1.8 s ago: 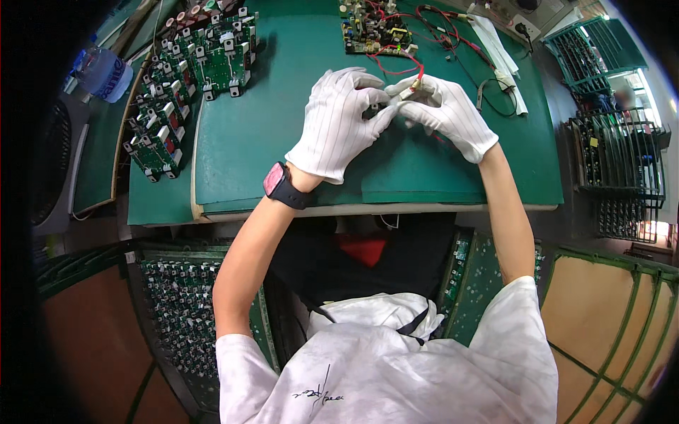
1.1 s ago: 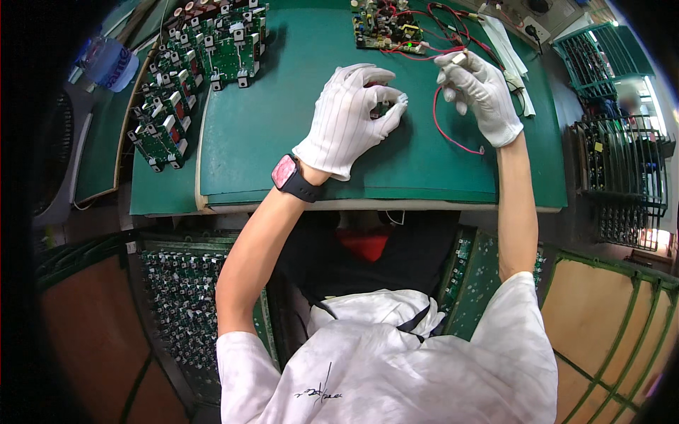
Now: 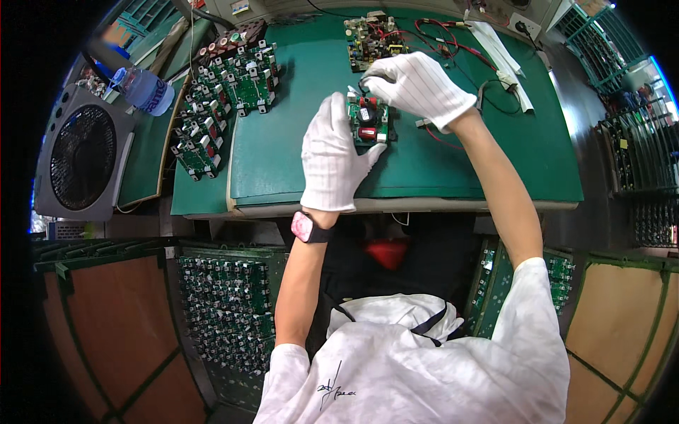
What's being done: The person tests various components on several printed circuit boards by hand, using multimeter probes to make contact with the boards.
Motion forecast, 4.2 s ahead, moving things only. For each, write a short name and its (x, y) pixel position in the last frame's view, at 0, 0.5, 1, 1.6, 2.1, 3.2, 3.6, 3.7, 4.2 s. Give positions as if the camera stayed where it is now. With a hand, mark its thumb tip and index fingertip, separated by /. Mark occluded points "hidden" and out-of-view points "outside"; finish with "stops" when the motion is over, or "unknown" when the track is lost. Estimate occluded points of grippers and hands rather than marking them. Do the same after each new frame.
green circuit board with red capacitors: (368, 119) (308, 117) (267, 137) (260, 122) (254, 104) (252, 104) stops
left hand: (376, 146)/(340, 95) (315, 125)/(302, 109) (274, 130)/(261, 127) (292, 125)/(228, 120) (277, 114)/(220, 101) (276, 114)/(226, 104) (278, 115)/(226, 104) (278, 115)/(226, 104) (273, 118)/(224, 105)
right hand: (369, 84)/(371, 76) (311, 80)/(321, 83) (271, 124)/(267, 103) (250, 103)/(258, 84) (225, 72)/(250, 69) (227, 71)/(249, 68) (250, 43)/(268, 43) (272, 51)/(288, 46) (285, 26)/(287, 35)

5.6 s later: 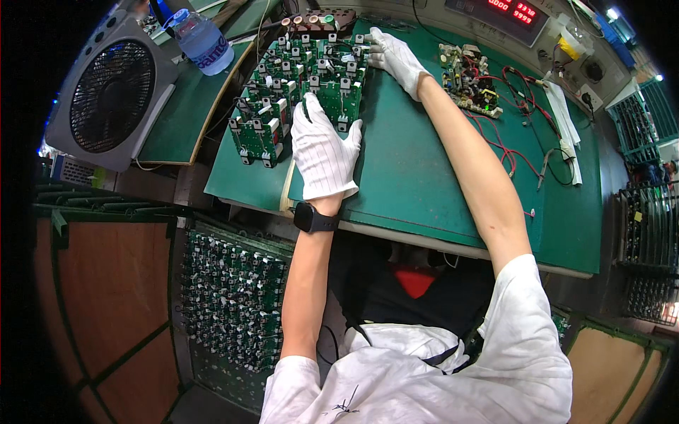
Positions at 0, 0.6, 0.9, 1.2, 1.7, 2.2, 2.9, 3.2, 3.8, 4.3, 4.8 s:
green circuit board with red capacitors: hidden hidden hidden outside outside (484, 423) (552, 327) (515, 240) (451, 171) (452, 172) (459, 181)
white connector with red wires: (504, 176) (504, 176) (504, 176) (504, 176) (504, 176) (504, 176) (504, 176) (504, 176) (504, 176) (493, 171) (488, 146)
left hand: (356, 122)/(306, 92) (369, 163)/(341, 129) (359, 147)/(348, 123) (367, 149)/(356, 128) (350, 136)/(336, 118) (347, 137)/(339, 119) (541, 281)/(539, 282) (484, 188)/(494, 181) (421, 140)/(410, 132) (452, 136)/(436, 130) (450, 152)/(464, 140)
right hand: (372, 28)/(361, 39) (517, 251)/(493, 241) (462, 340)/(458, 341) (463, 408)/(458, 412) (481, 416)/(491, 422) (477, 421)/(479, 421) (543, 334)/(549, 330) (518, 270)/(532, 259) (493, 184)/(506, 166) (497, 170)/(496, 160) (492, 149)/(488, 139)

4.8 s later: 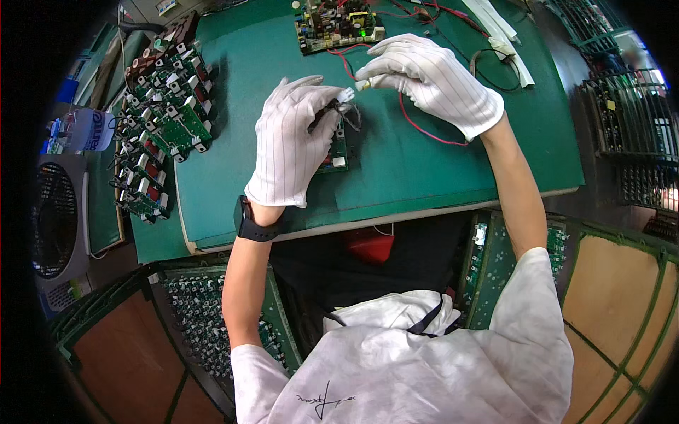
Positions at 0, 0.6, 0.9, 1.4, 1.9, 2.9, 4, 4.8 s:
white connector with red wires: (364, 84) (360, 88) (354, 93) (382, 71) stops
gray test probe with black cable: (473, 64) (473, 64) (473, 64) (473, 64) (473, 64) (484, 69) (417, 102) (411, 99)
red test lead with clip: (422, 130) (422, 130) (422, 130) (422, 130) (422, 130) (415, 122) (295, 64) (317, 67)
left hand: (326, 110)/(335, 89) (332, 114)/(340, 92) (334, 113)/(342, 92) (308, 152)/(282, 96) (327, 204)/(291, 150) (475, 156)/(478, 150) (300, 116)/(296, 102) (321, 125)/(313, 123)
right hand: (375, 84)/(368, 72) (376, 89)/(360, 76) (367, 91)/(358, 79) (483, 47)/(473, 35) (467, 60)/(486, 75) (489, 46)/(481, 55) (420, 100)/(412, 90) (402, 94)/(393, 90)

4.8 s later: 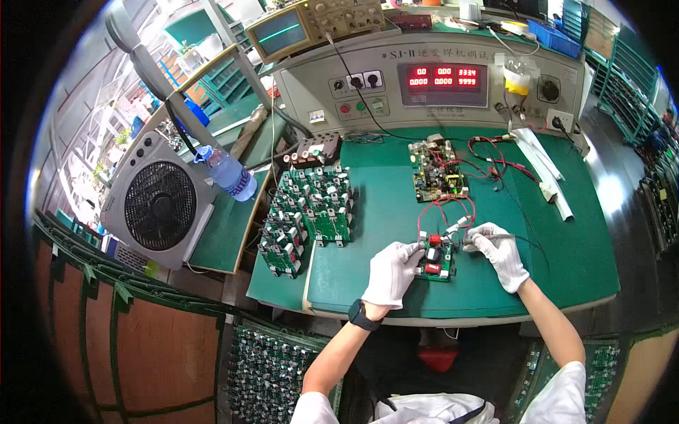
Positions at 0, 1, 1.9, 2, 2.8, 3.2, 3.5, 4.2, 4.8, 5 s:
gray test probe with black cable: (480, 240) (478, 245) (472, 244) (478, 242) (477, 255) (481, 208) (437, 204) (429, 221) (431, 225) (430, 227)
red test lead with clip: (423, 211) (423, 216) (423, 215) (420, 215) (425, 221) (423, 217) (407, 228) (409, 227) (403, 229) (402, 229)
left hand: (422, 252)/(417, 249) (415, 256)/(416, 248) (413, 255)/(413, 249) (411, 255)/(413, 246) (415, 257)/(417, 249) (411, 256)/(414, 247) (410, 254)/(411, 247) (416, 256)/(413, 251) (409, 255)/(407, 248) (407, 255)/(405, 248)
right hand: (474, 236)/(469, 233) (471, 247)/(468, 243) (476, 243)/(471, 239) (476, 245)/(471, 242) (471, 262)/(468, 259) (498, 198)/(487, 194) (426, 217)/(429, 214) (431, 236)/(428, 229) (423, 245)/(423, 237) (421, 249)/(422, 242)

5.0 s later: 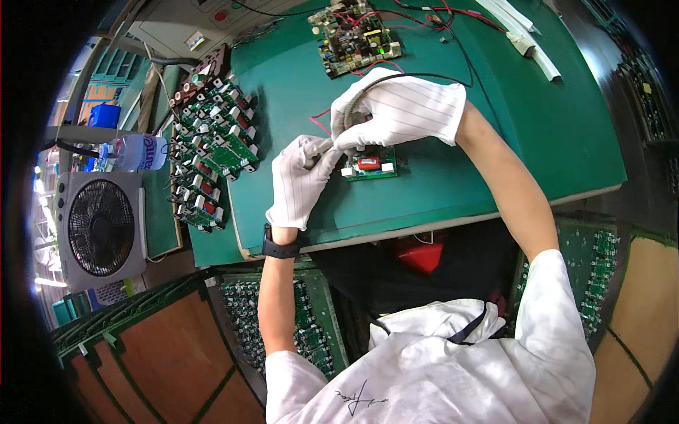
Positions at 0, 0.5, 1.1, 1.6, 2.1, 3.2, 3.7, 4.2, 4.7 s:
green circuit board with red capacitors: (369, 159) (369, 159) (369, 159) (369, 159) (369, 159) (369, 159) (345, 155) (238, 204) (233, 234)
white connector with red wires: (397, 89) (397, 89) (397, 89) (397, 89) (399, 85) (439, 96) (433, 115) stops
gray test probe with black cable: (350, 109) (356, 123) (358, 46) (518, 85) hidden hidden hidden (511, 115) (511, 115)
red test lead with clip: (316, 122) (324, 121) (287, 107) (497, 170) stops
left hand: (338, 152)/(332, 144) (344, 153)/(341, 146) (324, 124)/(317, 127) (477, 193)/(468, 185) (382, 115)/(385, 93) (353, 169)/(330, 120) (398, 176)/(340, 126) (281, 177)/(252, 161) (246, 213)/(245, 197)
right hand: (343, 145)/(346, 132) (351, 151)/(353, 141) (362, 63)/(356, 57) (514, 73)/(513, 85) (422, 93)/(410, 69) (422, 113)/(406, 64) (337, 96)/(338, 86) (237, 138)/(268, 113) (230, 184)/(253, 162)

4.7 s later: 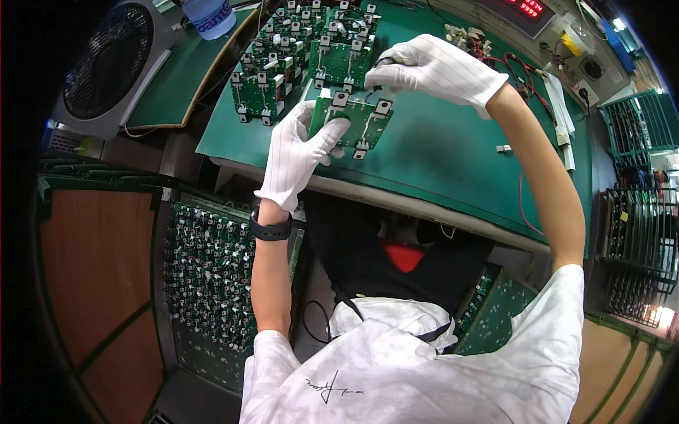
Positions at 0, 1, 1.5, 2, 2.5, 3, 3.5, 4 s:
green circuit board with red capacitors: (351, 123) (335, 84) (337, 76) (337, 76) (343, 79) hidden hidden hidden
left hand: (346, 119)/(335, 107) (364, 95)/(304, 69) (358, 89)/(303, 62) (360, 91)/(302, 63) (355, 97)/(288, 69) (345, 105)/(318, 75) (408, 136)/(402, 114) (402, 129)/(395, 111)
right hand: (368, 83)/(381, 85) (337, 48)/(356, 43) (315, 48)/(330, 43) (385, 28)/(387, 25) (480, 255)/(480, 244) (460, 296)/(453, 296) (479, 373)/(475, 378) (480, 392)/(486, 393)

